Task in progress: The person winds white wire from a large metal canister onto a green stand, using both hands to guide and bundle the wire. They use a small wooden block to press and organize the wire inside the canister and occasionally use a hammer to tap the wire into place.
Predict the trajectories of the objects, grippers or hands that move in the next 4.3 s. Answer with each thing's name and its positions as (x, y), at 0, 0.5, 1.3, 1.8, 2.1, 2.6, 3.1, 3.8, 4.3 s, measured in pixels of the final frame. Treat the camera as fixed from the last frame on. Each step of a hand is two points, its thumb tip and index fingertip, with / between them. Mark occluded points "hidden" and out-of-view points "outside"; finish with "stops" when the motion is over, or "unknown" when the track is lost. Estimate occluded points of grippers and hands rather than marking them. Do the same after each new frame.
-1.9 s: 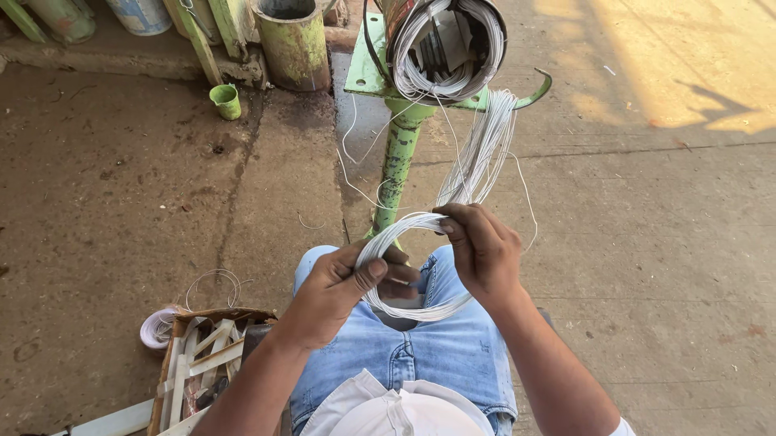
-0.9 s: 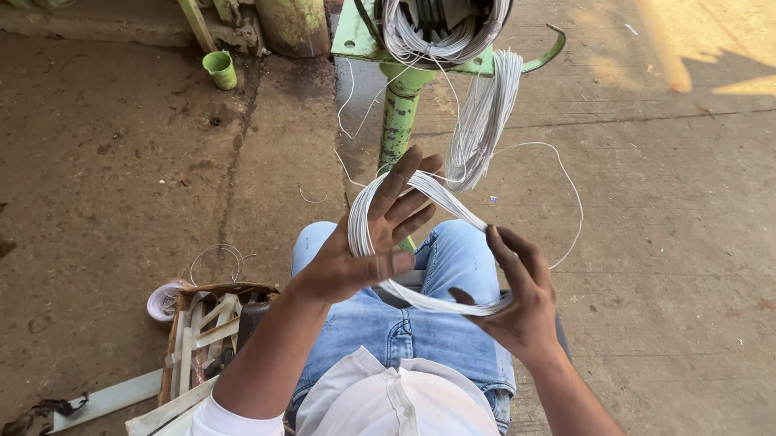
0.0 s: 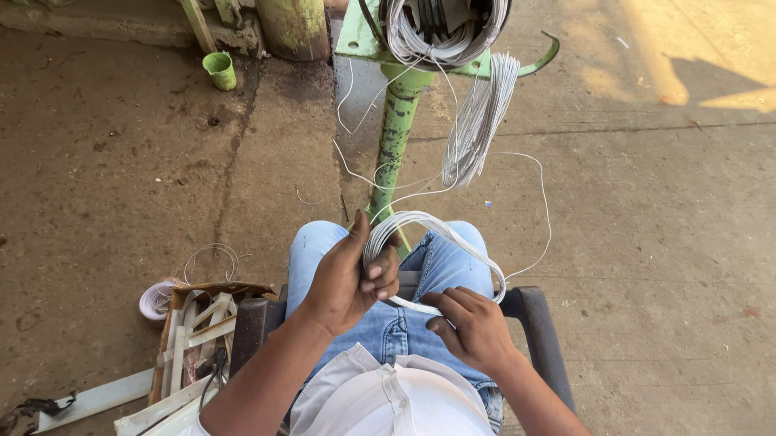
white wire coil: (432, 260) (420, 225) (420, 177) (433, 149) (431, 140) (417, 141) (400, 190) (429, 175) (448, 144)
left hand: (354, 217)/(394, 246) (391, 247)/(416, 238) (404, 128)/(446, 109) (409, 78)/(452, 71) (418, 70)/(458, 50) (398, 93)/(444, 92) (357, 153)/(407, 160) (405, 127)/(445, 117) (414, 67)/(456, 76)
right hand: (423, 323)/(426, 295) (447, 188)/(444, 171) (403, 272)/(478, 150) (420, 249)/(483, 135) (418, 243)/(449, 145) (426, 209)/(459, 136) (459, 149)/(460, 142) (462, 154)/(449, 166) (445, 197)/(403, 161)

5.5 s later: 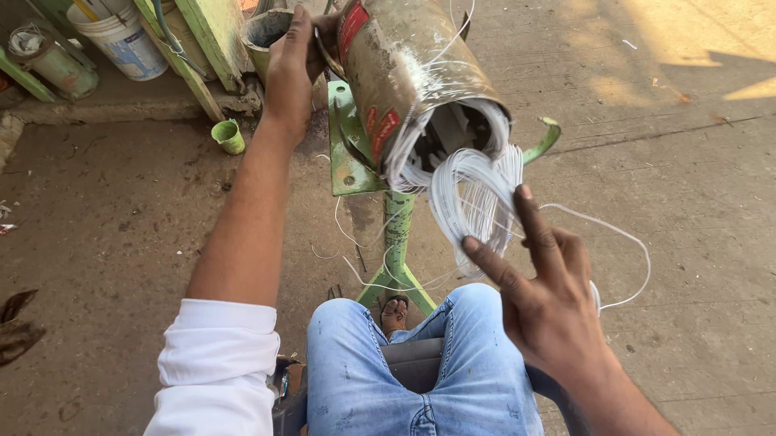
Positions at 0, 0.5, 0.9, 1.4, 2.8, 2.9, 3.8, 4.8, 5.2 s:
white wire coil: (491, 218) (503, 209) (499, 215) (494, 185) (509, 226) (508, 228) (527, 203) (500, 234) (481, 223)
large metal canister with red labels: (418, 87) (409, 93) (407, 102) (418, 88) (425, 81) (425, 81) (434, 82) (451, 92) (447, 90)
left hand: (294, 17)/(330, 24) outside/(364, 7) outside/(379, 11) outside/(393, 2) outside outside outside (480, 37)/(472, 62) (488, 29)/(484, 56)
right hand: (512, 269)/(465, 242) (549, 287)/(492, 245) (542, 292)/(479, 253) (520, 247)/(449, 194) (538, 183)/(499, 125) (544, 181)/(508, 120) (467, 247)/(490, 195) (420, 220)/(411, 173) (411, 226)/(425, 165)

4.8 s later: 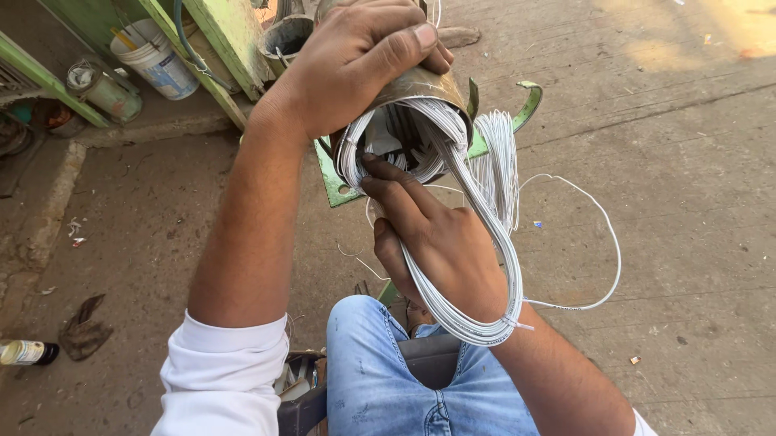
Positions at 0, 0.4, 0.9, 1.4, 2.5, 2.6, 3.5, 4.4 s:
white wire coil: (461, 236) (437, 227) (433, 209) (468, 183) (427, 180) (409, 191) (376, 172) hidden
large metal canister with red labels: (400, 97) (393, 98) (392, 107) (387, 82) (361, 96) (360, 94) (378, 101) (380, 68)
left hand: (420, 40)/(428, 62) (427, 30)/(440, 54) (438, 31)/(442, 53) outside/(494, 15) (464, 32)/(460, 40) (461, 32)/(457, 42) unknown
right hand: (384, 226)/(370, 180) (369, 234)/(380, 173) (379, 259)/(397, 180) (483, 188)/(471, 111) (430, 172)/(443, 144) (409, 200)/(418, 165) (396, 197)/(391, 155) (442, 162)/(433, 123)

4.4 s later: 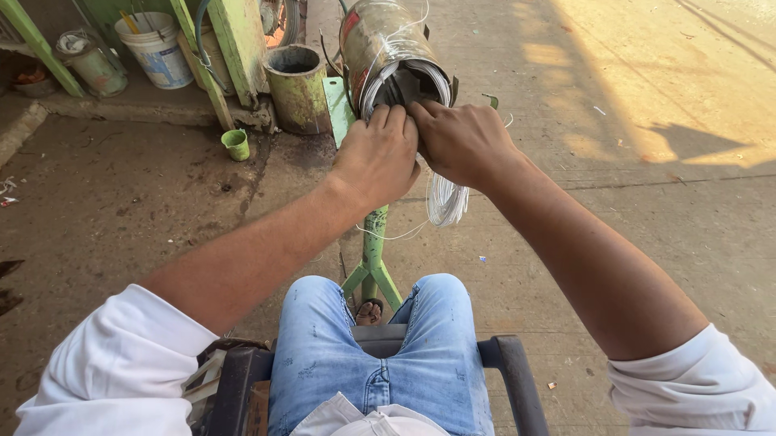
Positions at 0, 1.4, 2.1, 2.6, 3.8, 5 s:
large metal canister with red labels: (394, 61) (396, 56) (396, 53) (398, 62) (398, 59) (395, 78)
left hand: (410, 161)/(399, 128) (378, 146)/(353, 105) (371, 102)/(377, 97) (391, 121)/(380, 122) (388, 148)/(393, 117) (372, 130)/(388, 114)
right hand: (424, 137)/(422, 111) (494, 101)/(496, 79) (387, 141)/(394, 74) (432, 129)/(414, 108) (385, 140)/(397, 106) (410, 142)/(402, 114)

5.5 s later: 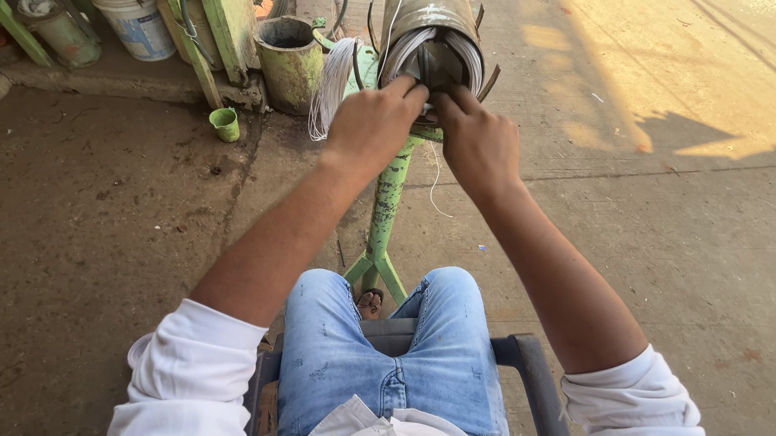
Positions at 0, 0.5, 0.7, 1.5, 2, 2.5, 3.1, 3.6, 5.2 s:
large metal canister with red labels: (429, 51) (434, 46) (433, 49) (423, 52) (440, 55) (435, 60) (437, 61) (429, 52) (432, 70)
left hand: (405, 110)/(414, 97) (451, 135)/(437, 94) (469, 124)/(446, 100) (316, 46)/(332, 21) (436, 137)/(451, 117) (417, 130)/(425, 112) (422, 139)/(430, 118) (418, 155)/(430, 116) (139, 270)/(111, 255)
right hand: (445, 118)/(440, 100) (459, 155)/(467, 119) (503, 175)/(508, 157) (498, 131)/(504, 88) (439, 157)/(444, 110) (455, 133)/(452, 112) (447, 133)/(446, 115) (457, 101)/(459, 97) (435, 84)/(438, 84)

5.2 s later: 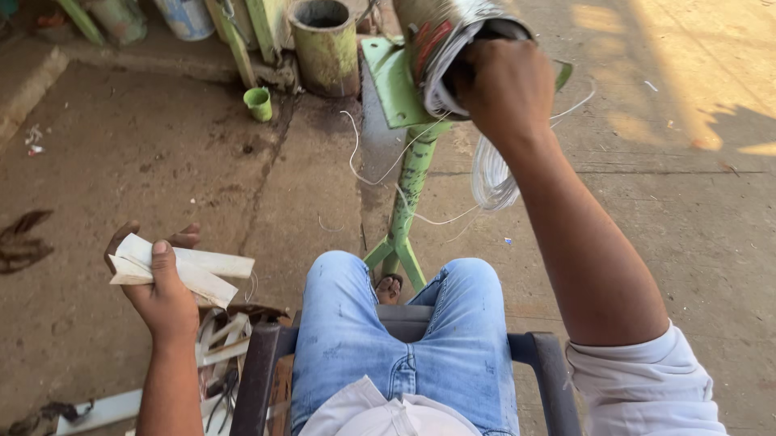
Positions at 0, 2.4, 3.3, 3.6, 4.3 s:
bunch of white insulation strips: (176, 269) (159, 364) hidden hidden hidden
small wooden block with strips: hidden (279, 240) (447, 178) (462, 160) (455, 172)
left hand: (166, 243)/(140, 227) (284, 243)/(285, 237) (440, 173)/(446, 167) (463, 154)/(469, 136) (464, 166)/(474, 145)
right hand: (465, 67)/(469, 67) (539, 325)/(539, 313) (551, 142)/(554, 157) (536, 111)/(540, 125) (487, 84)/(520, 22)

